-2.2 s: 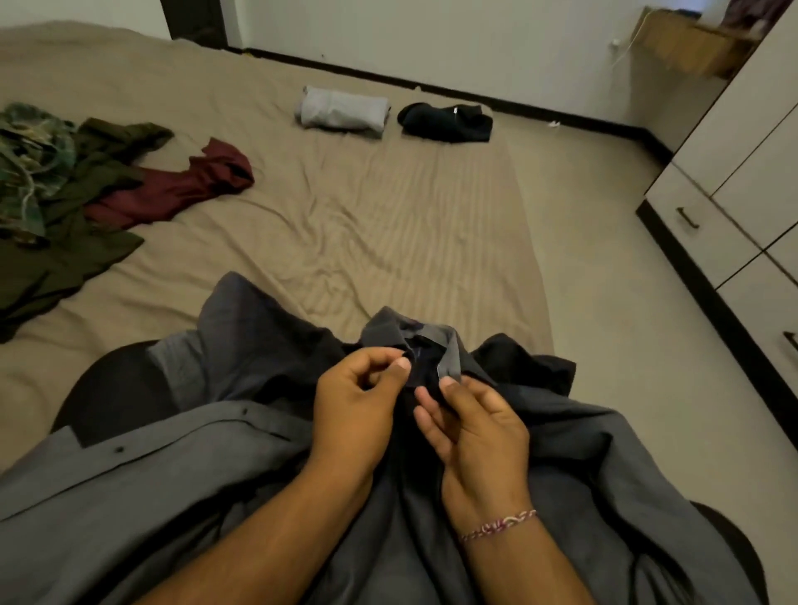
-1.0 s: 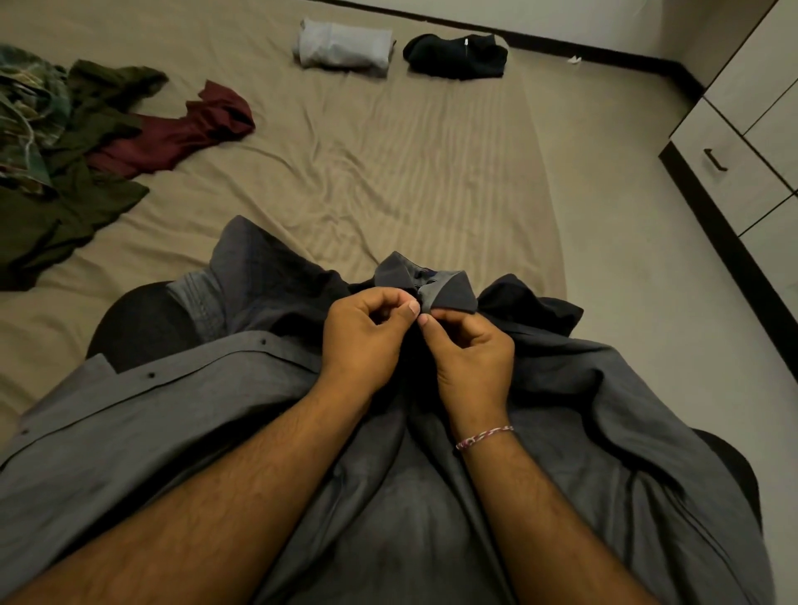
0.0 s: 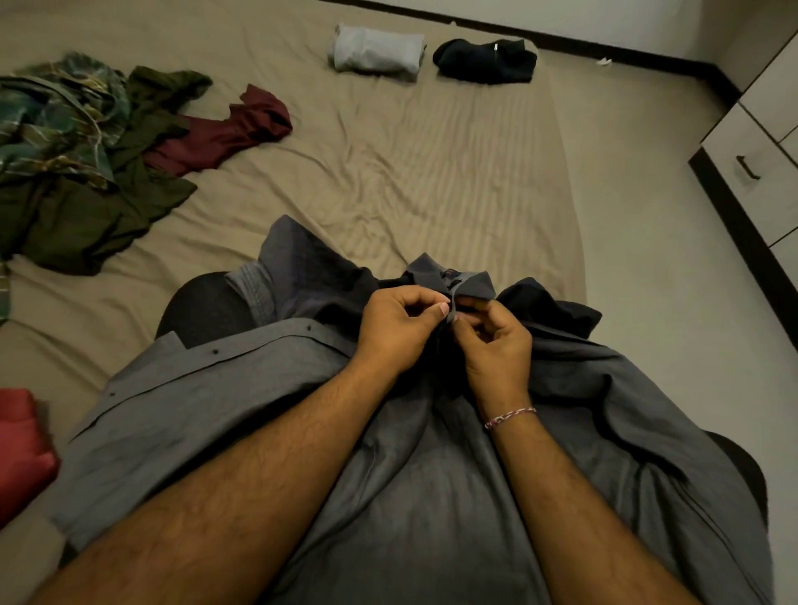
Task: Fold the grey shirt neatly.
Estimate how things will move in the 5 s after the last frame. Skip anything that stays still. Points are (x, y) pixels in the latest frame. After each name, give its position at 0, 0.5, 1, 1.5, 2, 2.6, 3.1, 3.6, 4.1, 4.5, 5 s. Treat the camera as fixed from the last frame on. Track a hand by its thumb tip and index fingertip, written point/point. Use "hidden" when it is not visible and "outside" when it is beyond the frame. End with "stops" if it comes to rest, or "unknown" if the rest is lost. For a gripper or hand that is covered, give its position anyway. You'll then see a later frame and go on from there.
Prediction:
dark grey button-up shirt: (430, 437) (428, 433) (424, 433) (422, 428) (422, 426) (425, 425) (429, 424) (429, 413) (450, 298) (436, 410) (424, 418)
left hand: (442, 308)/(447, 303) (451, 306)/(446, 306) (436, 311)/(439, 310) (437, 313)/(437, 318) (436, 319)/(438, 324) (445, 318)/(443, 322) (439, 340)/(446, 273) (414, 300)/(423, 256) (443, 122)/(453, 96) (438, 312)/(445, 313) (436, 332)/(447, 315)
right hand: (453, 317)/(456, 300) (453, 318)/(449, 305) (443, 320)/(449, 312) (445, 326)/(446, 319) (443, 328)/(451, 333) (447, 318)/(451, 332) (461, 330)/(469, 311) (472, 274)/(470, 273) (527, 129)/(532, 129) (494, 329)/(496, 331) (484, 335)/(490, 314)

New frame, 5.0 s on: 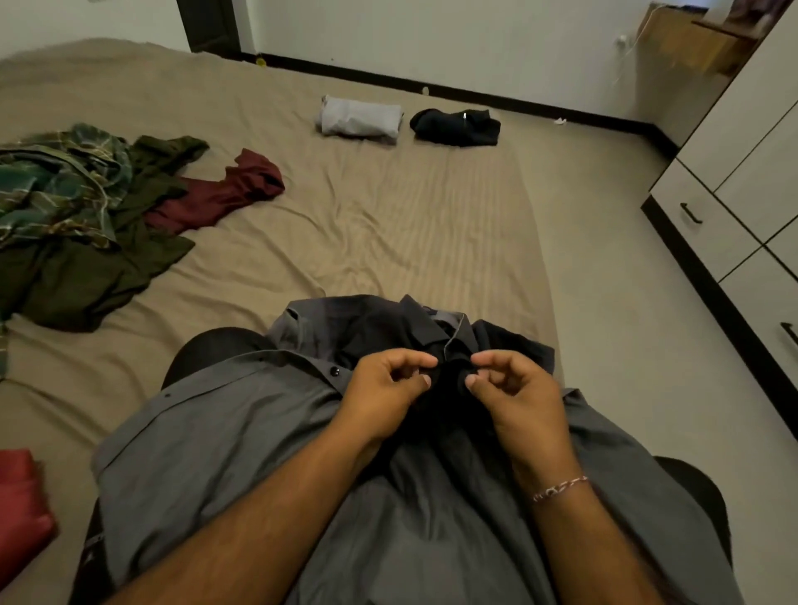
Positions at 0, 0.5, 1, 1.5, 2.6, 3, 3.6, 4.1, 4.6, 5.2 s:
dark grey button-up shirt: (418, 462) (417, 479) (419, 483) (418, 483) (413, 474) (412, 473) (412, 475) (416, 477) stops
left hand: (426, 379)/(435, 363) (423, 384)/(389, 357) (434, 380)/(416, 347) (433, 379)/(418, 349) (428, 383)/(420, 358) (429, 382)/(422, 356) (429, 379)/(425, 362) (434, 381)/(431, 363) (427, 377)/(425, 381) (436, 381)/(434, 387)
right hand: (469, 381)/(473, 362) (449, 397)/(451, 392) (451, 388)/(464, 370) (446, 390)/(458, 369) (438, 392)/(449, 345) (437, 390)/(444, 343) (436, 387)/(453, 340) (438, 388)/(460, 336) (435, 384)/(461, 337) (446, 384)/(461, 355)

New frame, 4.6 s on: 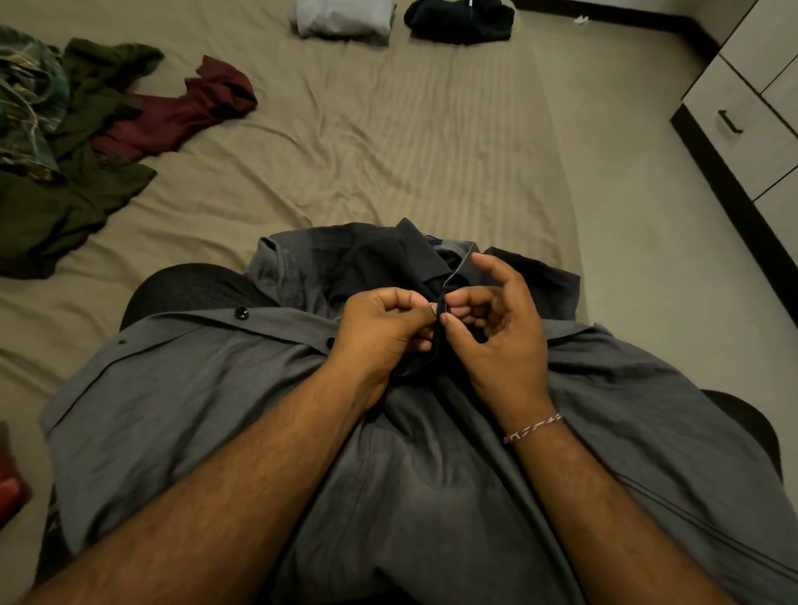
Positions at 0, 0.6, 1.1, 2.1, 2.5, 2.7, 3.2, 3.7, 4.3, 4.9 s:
dark grey button-up shirt: (421, 422) (426, 423) (427, 423) (428, 425) (427, 427) (428, 428) (426, 428) (426, 427) (432, 431) (442, 348)
left hand: (433, 309)/(430, 314) (444, 313)/(442, 321) (443, 313)/(445, 321) (436, 314)/(442, 323) (437, 311)/(445, 319) (430, 315)/(438, 325) (436, 312)/(442, 320) (432, 307)/(439, 320) (429, 287)/(437, 306) (387, 165)/(389, 169)
right hand: (443, 317)/(473, 259) (456, 317)/(473, 283) (462, 312)/(479, 284) (455, 320)/(466, 246) (452, 320)/(474, 239) (449, 322)/(469, 240) (447, 320)/(470, 241) (447, 319)/(453, 253) (461, 329)/(460, 324) (527, 220)/(540, 235)

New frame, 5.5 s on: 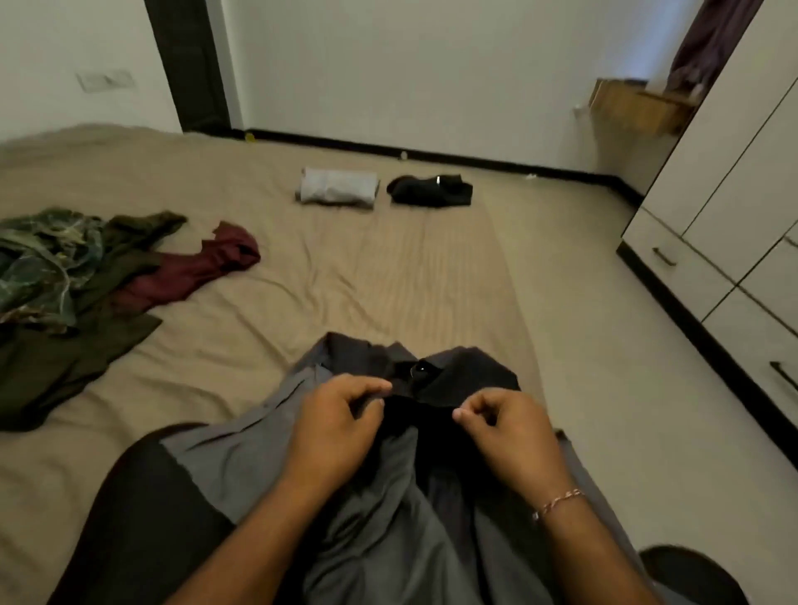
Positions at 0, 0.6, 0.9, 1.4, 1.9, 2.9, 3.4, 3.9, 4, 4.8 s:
dark grey button-up shirt: (411, 468) (424, 531) (416, 537) (417, 539) (416, 538) (410, 542) (410, 545) (417, 546) (415, 547) (415, 555)
left hand: (377, 397)/(391, 383) (410, 476)/(409, 470) (411, 476)/(412, 468) (411, 475)/(410, 468) (412, 475)/(412, 469) (404, 470)/(409, 478) (405, 475)/(410, 481) (407, 479)/(411, 486) (405, 476)/(411, 487) (398, 474)/(406, 481)
right hand: (455, 412)/(466, 425) (433, 485)/(431, 478) (422, 487)/(427, 480) (424, 479)/(428, 480) (429, 486)/(421, 475) (415, 490)/(411, 472) (413, 488)/(410, 475) (418, 491)/(416, 470) (415, 493)/(415, 470) (410, 489)/(410, 464)

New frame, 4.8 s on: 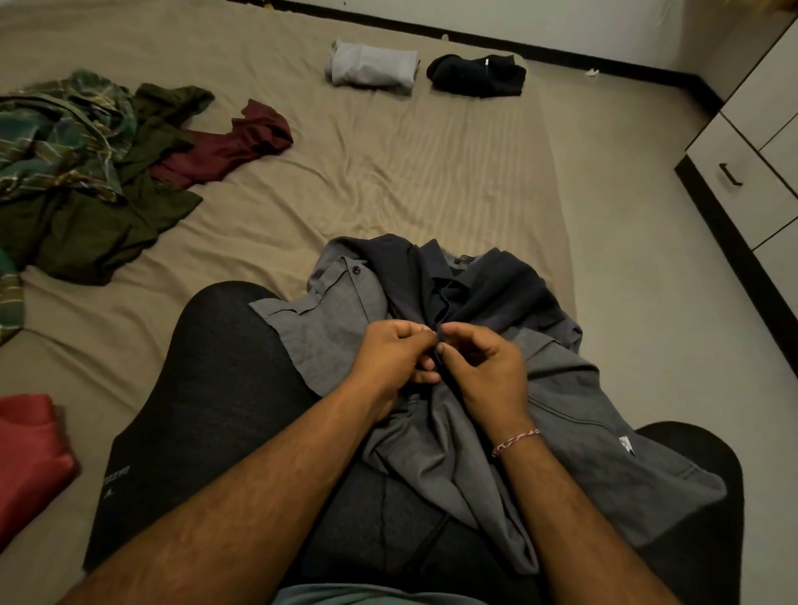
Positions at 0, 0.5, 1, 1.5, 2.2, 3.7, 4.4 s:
dark grey button-up shirt: (443, 399) (440, 397) (444, 398) (448, 400) (436, 405) (449, 395) (457, 388)
left hand: (431, 336)/(438, 343) (434, 337)/(439, 346) (434, 333)/(439, 340) (441, 339)/(447, 346) (432, 337)/(437, 347) (451, 332)/(450, 317) (372, 267)/(384, 259)
right hand: (442, 348)/(444, 325) (444, 347)/(444, 328) (450, 344)/(445, 331) (456, 353)/(457, 343) (440, 351)/(442, 341) (468, 335)/(461, 333) (484, 340)/(489, 357)

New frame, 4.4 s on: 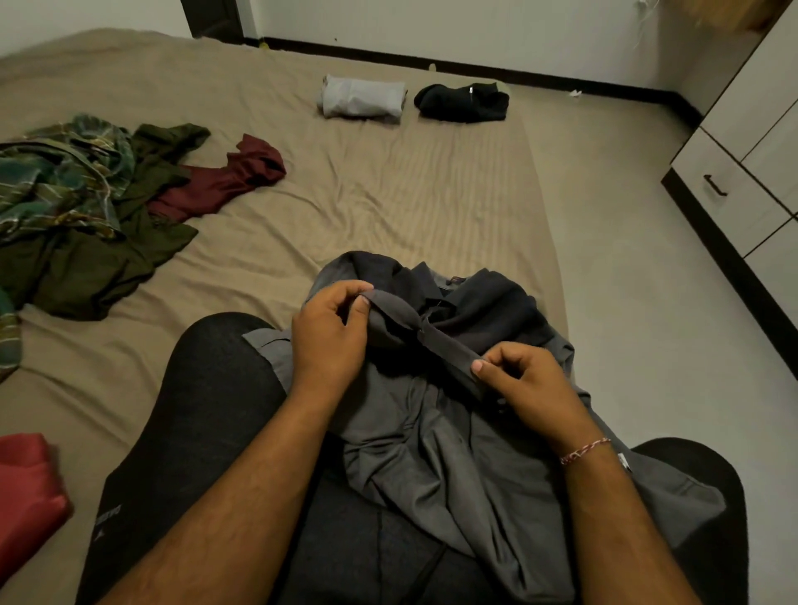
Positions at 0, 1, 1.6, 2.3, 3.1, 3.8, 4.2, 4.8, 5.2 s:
dark grey button-up shirt: (449, 412) (448, 419) (445, 418) (441, 417) (440, 421) (439, 419) (444, 417) (445, 409) (464, 243)
left hand: (361, 295)/(373, 287) (431, 348)/(434, 331) (437, 355)/(438, 342) (434, 355)/(436, 366) (429, 364)/(428, 374) (428, 354)/(432, 366) (410, 345)/(421, 337) (338, 269)/(343, 255) (407, 29)/(414, 17)
right hand: (474, 362)/(480, 379) (458, 357)/(458, 348) (453, 359)/(455, 342) (443, 363)/(450, 342) (441, 371)/(439, 357) (438, 366)/(441, 350) (470, 343)/(464, 339) (479, 347)/(474, 343) (584, 60)/(575, 82)

